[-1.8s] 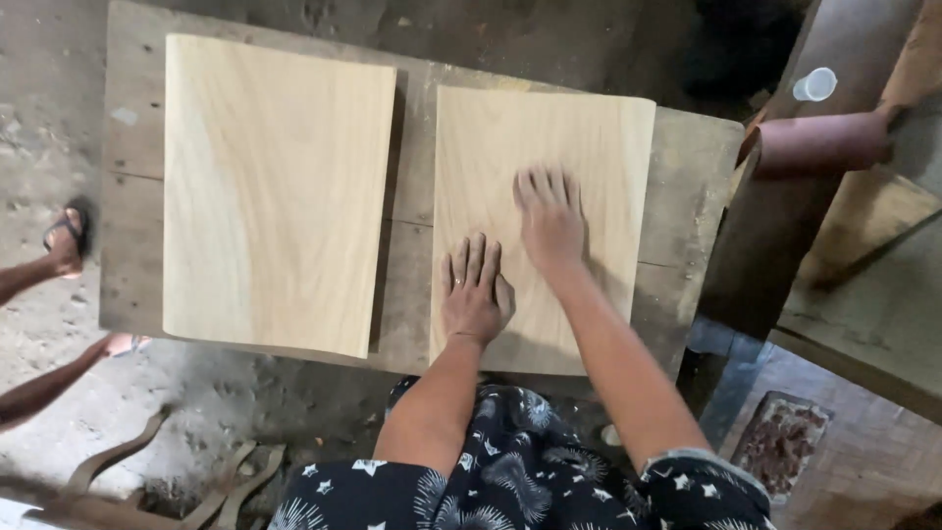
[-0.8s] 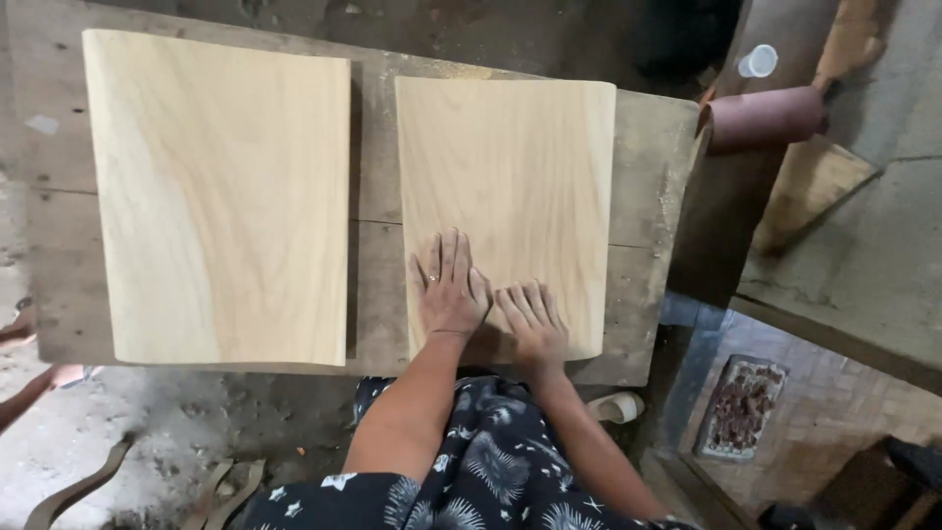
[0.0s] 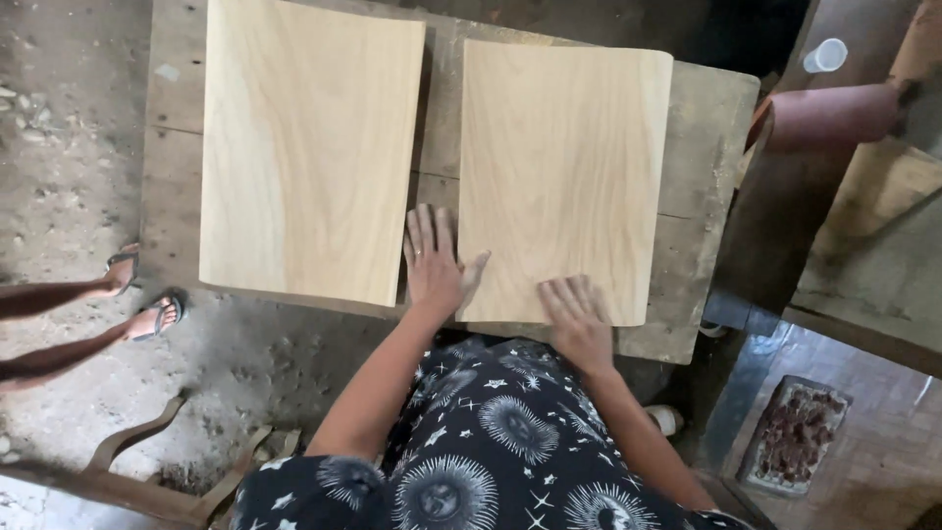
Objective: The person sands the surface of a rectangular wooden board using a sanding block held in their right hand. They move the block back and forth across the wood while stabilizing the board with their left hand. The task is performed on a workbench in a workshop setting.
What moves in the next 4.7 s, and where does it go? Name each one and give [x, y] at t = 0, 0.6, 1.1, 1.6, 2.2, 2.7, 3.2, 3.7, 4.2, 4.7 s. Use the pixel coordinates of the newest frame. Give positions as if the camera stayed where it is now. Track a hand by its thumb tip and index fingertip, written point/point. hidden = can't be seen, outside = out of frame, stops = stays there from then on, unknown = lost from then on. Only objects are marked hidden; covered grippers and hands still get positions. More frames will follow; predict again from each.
light brown rectangular wooden board: [561, 185] [561, 185] [556, 189] [614, 201] [704, 194] [569, 185] [525, 186] stops
small reddish sanding block: [568, 296] [616, 280] [654, 267] [620, 359] [762, 390] [717, 345] [638, 320] [675, 295] [576, 293] [596, 139]
left hand: [491, 256]/[455, 215] [422, 260]/[411, 242] [490, 252]/[463, 246] [580, 254]/[571, 240] [628, 256]/[584, 212] [463, 249]/[462, 245] [431, 236]/[420, 234] [437, 242]/[430, 246] [514, 235]/[508, 201] [514, 234]/[512, 200]
right hand: [557, 312]/[543, 278] [604, 224]/[610, 198] [654, 260]/[655, 261] [599, 372]/[618, 332] [716, 328]/[724, 330] [701, 342]/[700, 326] [605, 324]/[613, 318] [657, 289]/[658, 293] [568, 308]/[564, 278] [588, 158]/[573, 143]

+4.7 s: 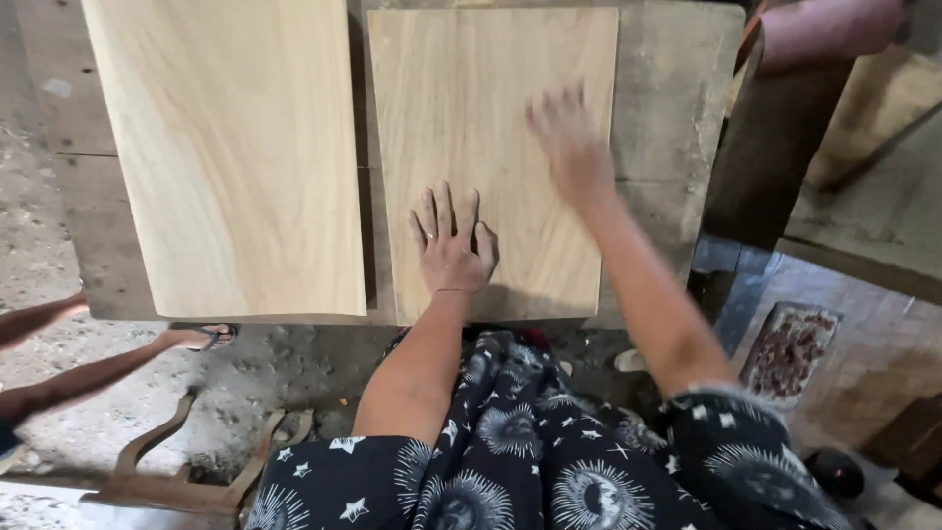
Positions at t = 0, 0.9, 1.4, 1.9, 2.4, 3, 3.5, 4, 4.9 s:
small reddish sanding block: [556, 115] [563, 273] [527, 253] [511, 148] [502, 78] [504, 66] [520, 248] [523, 143] [533, 40]
left hand: [480, 230]/[473, 193] [479, 228]/[473, 190] [474, 229]/[464, 192] [467, 227]/[451, 190] stops
right hand: [550, 139]/[532, 122] [551, 283]/[543, 259] [511, 261]/[506, 235] [501, 173]/[489, 144] [513, 112]/[485, 84] [497, 90]/[487, 69] [499, 255]/[492, 240] [506, 156]/[501, 143] [520, 76]/[517, 26]

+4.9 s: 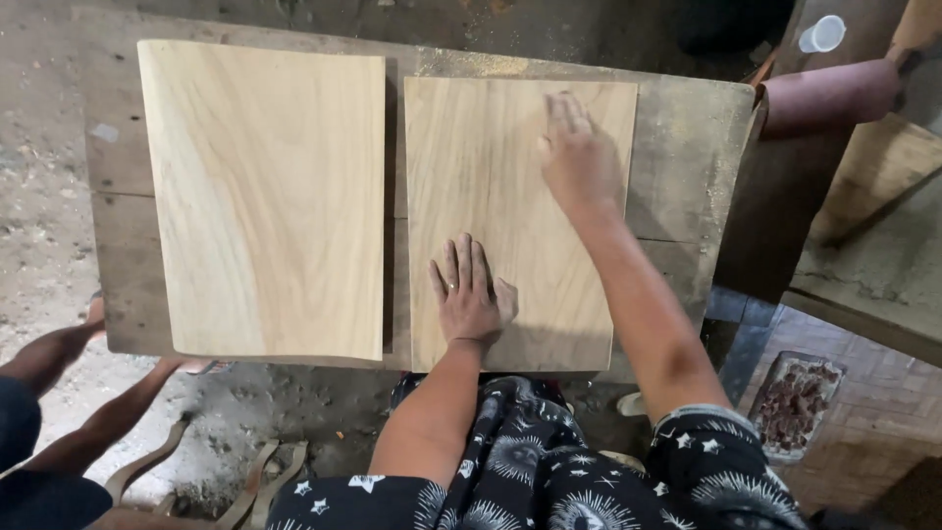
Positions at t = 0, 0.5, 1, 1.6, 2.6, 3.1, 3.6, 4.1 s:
small reddish sanding block: [564, 113] [602, 297] [567, 151] [547, 146] [543, 324] [540, 253] [541, 154] [571, 153]
left hand: [501, 284]/[475, 241] [499, 285]/[476, 243] [500, 284]/[480, 243] [501, 286]/[499, 242] [507, 286]/[501, 243] [501, 284]/[496, 239] [501, 282]/[499, 238] [504, 282]/[487, 239]
right hand: [548, 144]/[549, 100] [589, 312]/[591, 314] [561, 170]/[559, 149] [526, 165]/[525, 150] [549, 333]/[532, 308] [535, 268]/[526, 233] [537, 194]/[532, 161] [556, 185]/[553, 153]

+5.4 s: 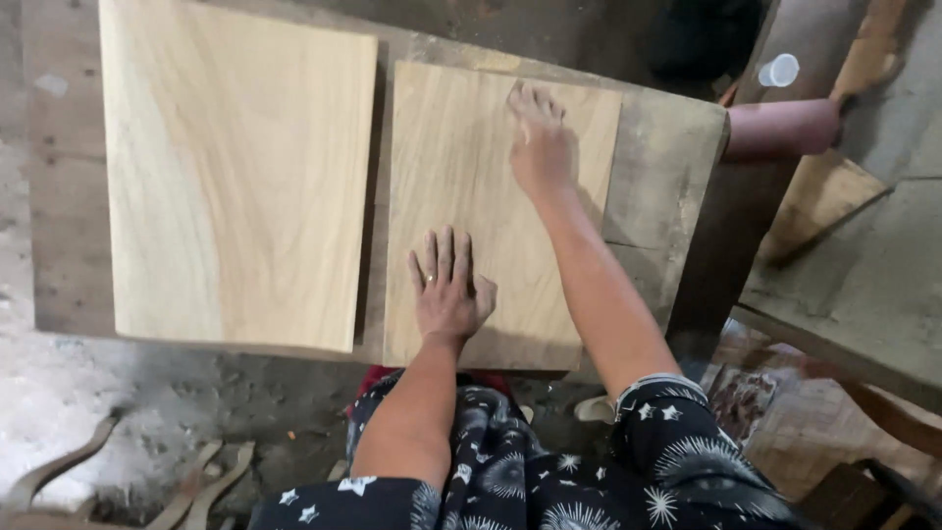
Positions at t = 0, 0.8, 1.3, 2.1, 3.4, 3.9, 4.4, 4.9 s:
small reddish sanding block: [531, 105] [497, 216] [490, 315] [505, 285] [500, 300] [529, 166] [536, 184] [542, 303]
left hand: [478, 280]/[465, 233] [436, 244]/[425, 206] [430, 242]/[425, 203] [433, 235]/[428, 199] [448, 222]/[450, 185] [458, 251]/[463, 210] [457, 245]/[464, 207] [461, 245]/[472, 211]
right hand: [523, 138]/[510, 107] [484, 233]/[475, 204] [479, 328]/[466, 300] [494, 290]/[481, 267] [480, 304]/[473, 279] [510, 187]/[513, 149] [516, 188]/[515, 163] [523, 304]/[528, 279]

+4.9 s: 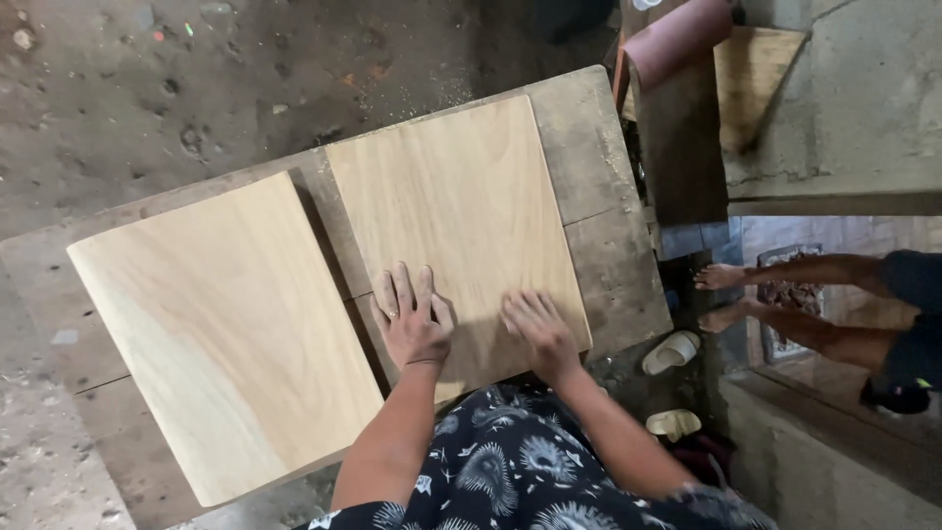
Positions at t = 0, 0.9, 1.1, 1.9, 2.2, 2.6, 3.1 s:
small reddish sanding block: [525, 312] [520, 182] [557, 323] [555, 306] [506, 150] [543, 312] [523, 304]
left hand: [433, 298]/[428, 267] [434, 297]/[432, 268] [436, 294]/[424, 265] [453, 283]/[436, 258] stops
right hand: [511, 321]/[503, 298] [516, 205]/[497, 187] [541, 331]/[531, 307] [543, 318]/[529, 295] [509, 167]/[481, 144] [529, 323]/[520, 301] [516, 312]/[503, 289]

